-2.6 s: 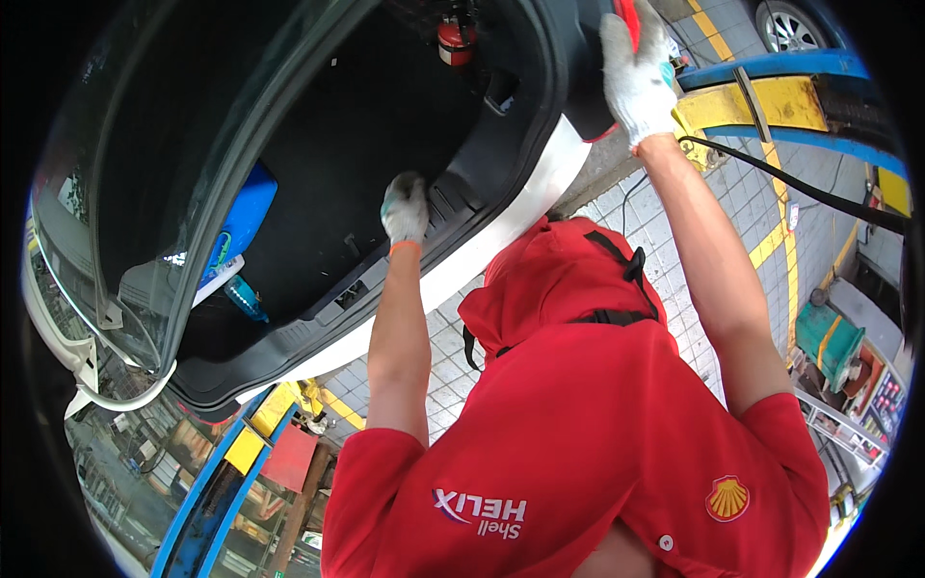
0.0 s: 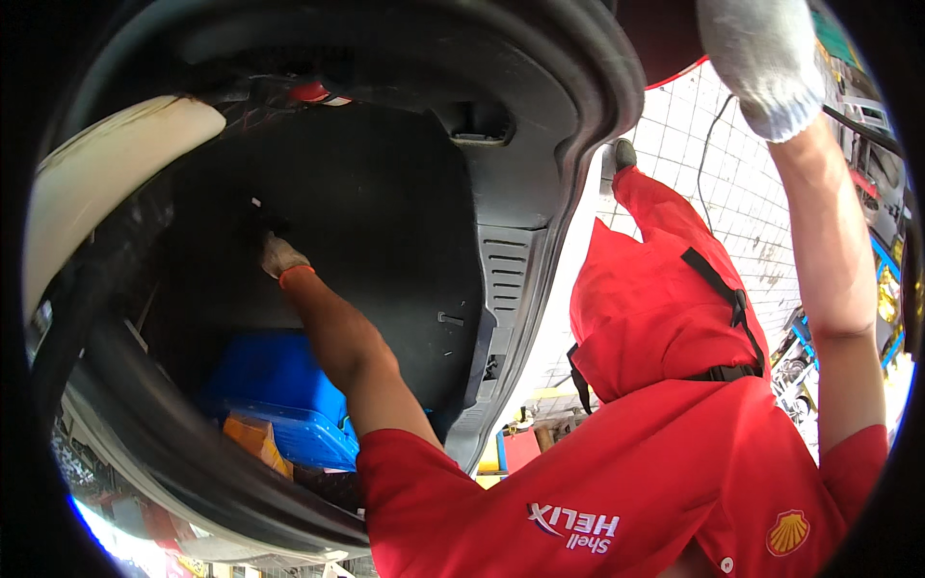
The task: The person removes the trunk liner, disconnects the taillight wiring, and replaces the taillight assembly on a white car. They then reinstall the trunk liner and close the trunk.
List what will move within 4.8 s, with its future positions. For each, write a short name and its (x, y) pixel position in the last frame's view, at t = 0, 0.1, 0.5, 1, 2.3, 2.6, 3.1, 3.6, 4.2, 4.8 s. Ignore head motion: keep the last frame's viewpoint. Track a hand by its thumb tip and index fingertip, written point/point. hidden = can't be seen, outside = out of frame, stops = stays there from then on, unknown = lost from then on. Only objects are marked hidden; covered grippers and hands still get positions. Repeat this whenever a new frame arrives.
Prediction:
dark gray trunk liner panel: (269, 221) (281, 222) (405, 290) (611, 421) (465, 168) (401, 102) (390, 42) (404, 33) (414, 23) (408, 22)
left hand: (259, 227)/(256, 225) (271, 232)/(265, 226) (405, 327)/(375, 292) (574, 454)/(528, 423) (429, 238)/(412, 179) (354, 157)/(369, 114) (346, 104)/(368, 72) (360, 86)/(351, 71) (378, 58)/(365, 66) (279, 114)/(327, 70)

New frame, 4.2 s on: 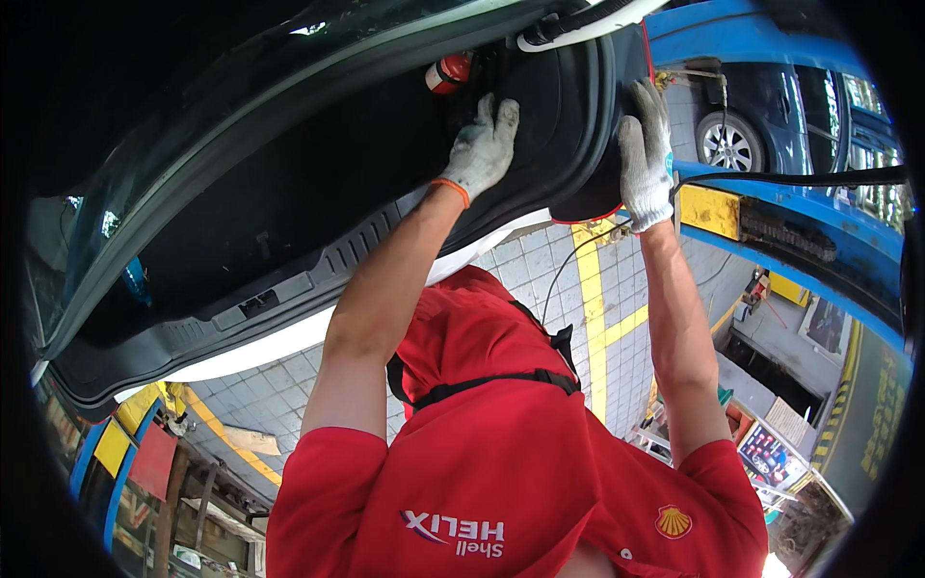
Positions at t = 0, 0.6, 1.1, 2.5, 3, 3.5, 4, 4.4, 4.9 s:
left hand: (514, 101)/(484, 94) (465, 52)/(474, 72) (501, 129)/(481, 120) (341, 407)/(337, 400) (363, 429)/(370, 430) (333, 412)/(332, 404) (340, 435)/(338, 429) (325, 461)/(329, 458) (307, 484)/(312, 483)

